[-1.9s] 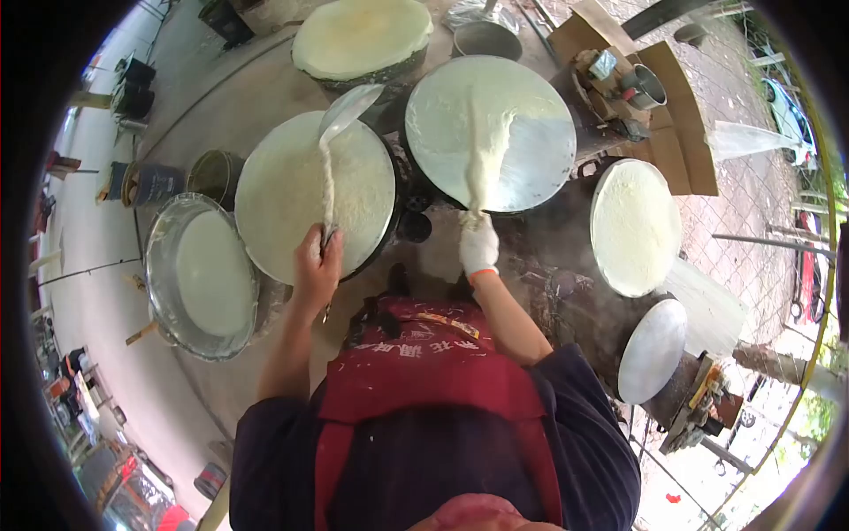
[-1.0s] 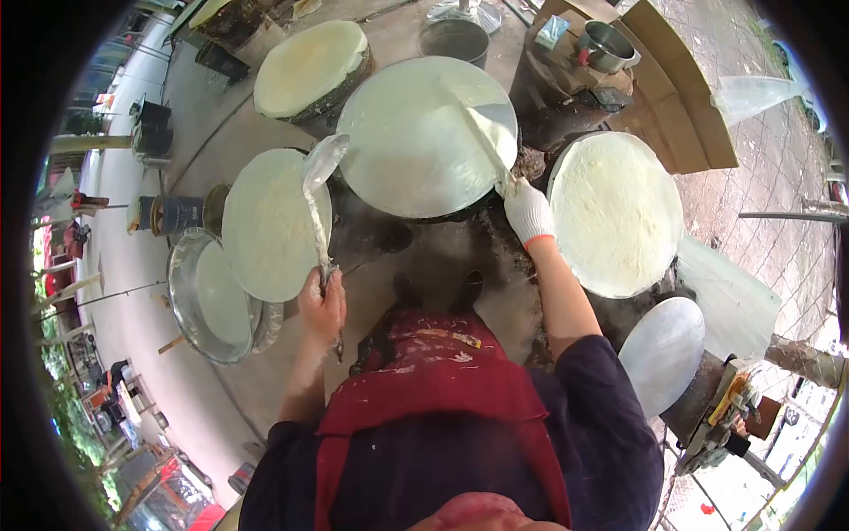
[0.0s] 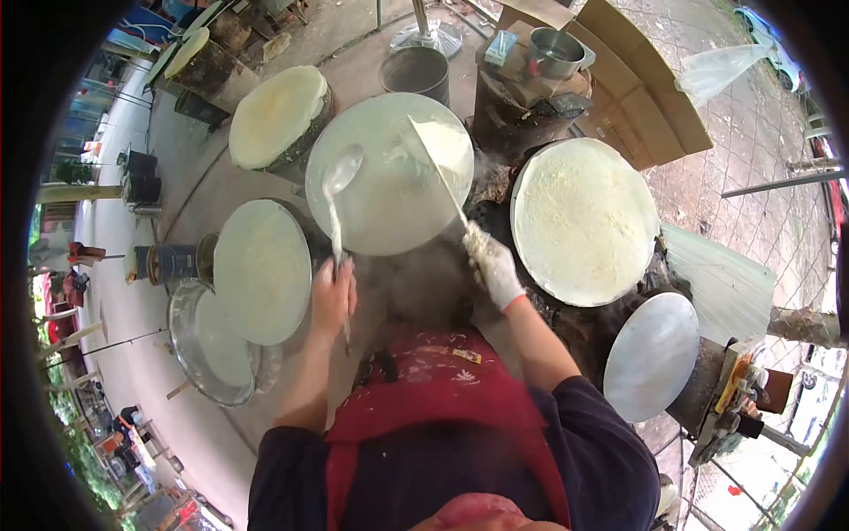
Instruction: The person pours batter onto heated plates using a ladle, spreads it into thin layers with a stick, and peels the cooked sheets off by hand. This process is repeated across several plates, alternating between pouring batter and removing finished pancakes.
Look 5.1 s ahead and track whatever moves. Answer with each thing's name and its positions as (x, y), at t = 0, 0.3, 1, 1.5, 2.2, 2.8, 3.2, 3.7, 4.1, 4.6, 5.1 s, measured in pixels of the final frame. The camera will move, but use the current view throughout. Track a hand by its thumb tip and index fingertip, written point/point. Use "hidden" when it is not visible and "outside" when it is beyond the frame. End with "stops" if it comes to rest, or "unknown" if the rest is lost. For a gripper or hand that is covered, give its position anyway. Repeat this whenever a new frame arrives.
metal ladle: (334, 219) (369, 140) (366, 144) (347, 193) (628, 361) (688, 379) (709, 332) (679, 321) (669, 335) (651, 334) (657, 316)
batter-coated spreading stick: (442, 177) (480, 172) (431, 191) (392, 204) (613, 390) (666, 417) (673, 397) (670, 372) (669, 366) (668, 364) (683, 361)
left hand: (348, 262)/(352, 273) (373, 155)/(375, 171) (371, 160)/(371, 171) (356, 203)/(356, 212) (595, 366)/(591, 383) (673, 393)/(667, 390) (685, 353)/(681, 353) (659, 340)/(655, 343) (648, 359)/(642, 363) (632, 359)/(626, 365) (639, 331)/(636, 323)
right hand: (472, 236)/(467, 238) (502, 230)/(497, 222) (455, 254)/(455, 245) (395, 267)/(396, 260) (578, 424)/(586, 414) (631, 436)/(635, 433) (639, 419)/(644, 414) (645, 403)/(648, 394) (649, 409)/(652, 399) (660, 412)/(660, 403) (667, 406)/(669, 397)

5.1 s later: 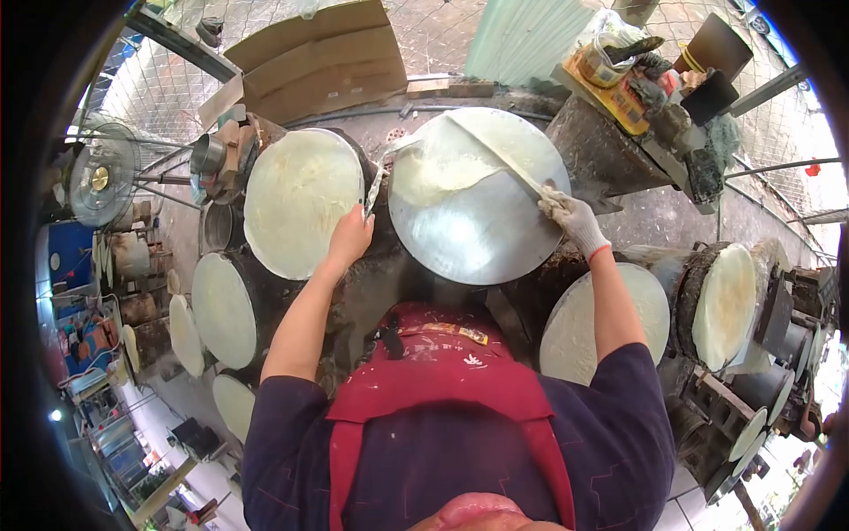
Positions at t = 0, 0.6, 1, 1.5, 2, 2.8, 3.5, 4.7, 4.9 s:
metal ladle: (375, 186) (391, 278) (285, 246) (303, 275) (350, 289) (354, 291) (420, 220) (298, 289) (227, 310)
batter-coated spreading stick: (497, 155) (485, 241) (442, 214) (487, 237) (508, 247) (540, 232) (536, 223) (468, 256) (380, 248)
left hand: (372, 217)/(362, 218) (369, 312)/(365, 305) (287, 292)/(289, 295) (311, 316)/(312, 321) (362, 333)/(360, 340) (367, 334)/(365, 342) (424, 246)/(420, 256) (286, 312)/(293, 324) (227, 333)/(235, 341)
right hand: (549, 208)/(543, 196) (482, 311)/(473, 305) (416, 266)/(420, 269) (477, 292)/(480, 297) (511, 297)/(516, 292) (530, 278)/(536, 264) (547, 292)/(543, 282) (480, 319)/(485, 300) (405, 313)/(409, 304)

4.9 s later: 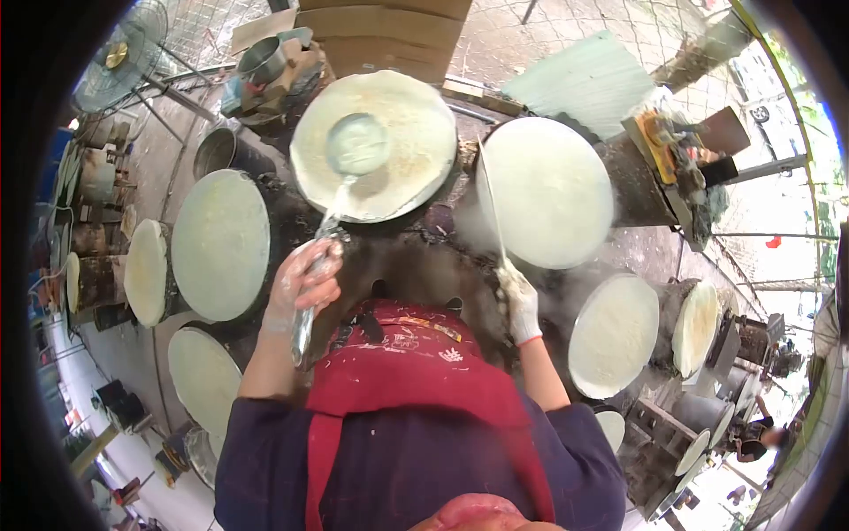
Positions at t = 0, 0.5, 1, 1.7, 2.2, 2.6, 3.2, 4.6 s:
metal ladle: (338, 206) (205, 280) (282, 205) (620, 326) (639, 309) (611, 267) (562, 333) (246, 460)
batter-coated spreading stick: (492, 206) (452, 109) (628, 154) (659, 377) (657, 380) (750, 372) (710, 290) (283, 441)
thin round pancake: (375, 146) (368, 144) (506, 194) (615, 338) (614, 337) (678, 361) (715, 336) hidden
left hand: (318, 240)/(335, 252) (192, 315)/(204, 308) (247, 235)/(265, 240) (599, 340)/(609, 354) (622, 314)/(627, 331) (592, 275)/(598, 291) (538, 363)/(556, 367) (254, 467)/(257, 466)
right hand: (506, 271)/(501, 266) (419, 156)/(434, 145) (567, 208)/(576, 202) (623, 388)/(628, 387) (623, 388)/(627, 389) (718, 384)/(723, 378) (707, 338)/(713, 330) (321, 466)/(311, 449)

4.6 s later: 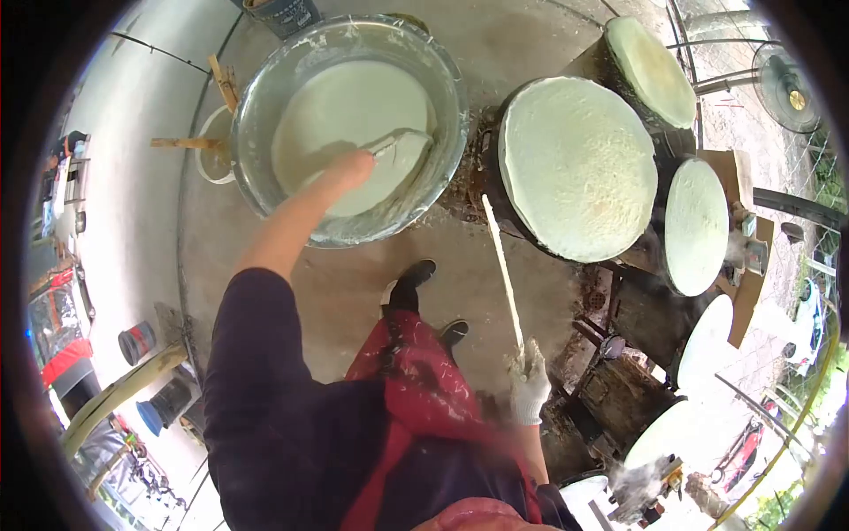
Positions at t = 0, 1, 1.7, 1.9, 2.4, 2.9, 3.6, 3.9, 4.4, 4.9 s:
metal ladle: (378, 149) (175, 324) (628, 360) (666, 409) (728, 394) (741, 341) (764, 317) (752, 321) (741, 325) (733, 327)
batter-coated spreading stick: (505, 279) (456, 323) (614, 391) (613, 422) (697, 413) (714, 378) (716, 376) (724, 370) (720, 350) (717, 342)
left hand: (366, 165)/(363, 168) (190, 357)/(222, 386) (612, 359)/(601, 380) (662, 401)/(655, 417) (728, 395)/(720, 398) (731, 347)/(731, 340) (751, 334)/(747, 333) (743, 334)/(737, 336) (732, 341)/(727, 343) (723, 343)/(720, 348)
right hand: (512, 363)/(533, 345) (484, 421)/(496, 399) (561, 428)/(571, 421) (570, 448)/(576, 442) (665, 437)/(668, 429) (698, 383)/(696, 379) (698, 388)/(699, 384) (704, 392)/(706, 387) (703, 382)/(702, 376) (703, 378)/(703, 371)

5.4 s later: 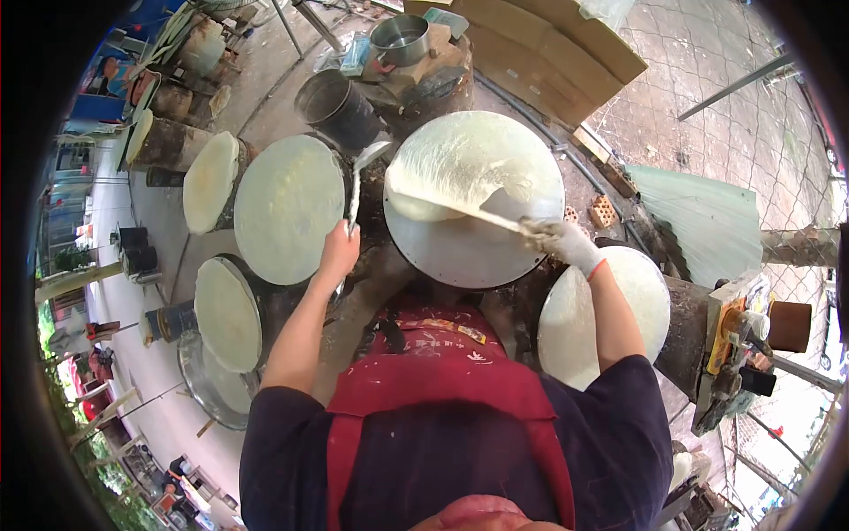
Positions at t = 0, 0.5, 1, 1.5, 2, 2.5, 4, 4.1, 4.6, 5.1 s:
metal ladle: (354, 202) (379, 270) (294, 216) (280, 250) (310, 290) (330, 284) (448, 232) (444, 218) (574, 439) (588, 506)
batter-coated spreading stick: (460, 208) (460, 247) (398, 195) (417, 230) (500, 239) (528, 184) (461, 270) (494, 268) (520, 415) (574, 502)
left hand: (357, 226)/(350, 230) (362, 304)/(352, 301) (291, 260)/(292, 260) (285, 287)/(285, 295) (323, 326)/(328, 330) (342, 325)/(346, 330) (455, 239)/(452, 244) (424, 208)/(419, 211) (560, 425)/(552, 445) (583, 509)/(577, 505)
right hand: (534, 238)/(524, 232) (525, 283)/(519, 267) (387, 256)/(391, 257) (419, 299)/(428, 304) (507, 306)/(511, 311) (544, 245)/(558, 242) (445, 307)/(438, 302) (475, 315)/(470, 310) (493, 446)/(502, 437) (536, 503)/(538, 503)

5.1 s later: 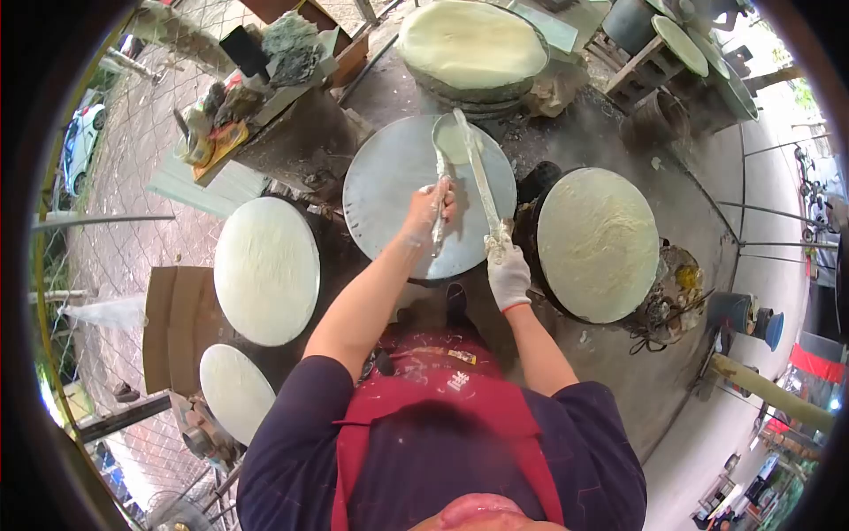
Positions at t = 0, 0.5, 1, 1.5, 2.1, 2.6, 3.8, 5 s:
metal ladle: (442, 173) (311, 167) (292, 236) (312, 267) (319, 282) (341, 243) (286, 357) (339, 361)
batter-coated spreading stick: (479, 177) (479, 175) (448, 163) (419, 180) (416, 151) (403, 187) (389, 266) (454, 125)
left hand: (448, 179)/(453, 189) (328, 201)/(330, 207) (303, 265)/(311, 272) (330, 285)/(340, 293) (340, 301)/(345, 309) (347, 276)/(336, 278) (310, 382)/(315, 387) (372, 383)/(379, 388)
right hand: (492, 245)/(500, 235) (486, 231)/(495, 219) (474, 225)/(469, 215) (474, 211)/(467, 207) (482, 171)/(472, 168) (471, 189)/(464, 192) (423, 307)/(436, 306) (493, 155)/(500, 150)

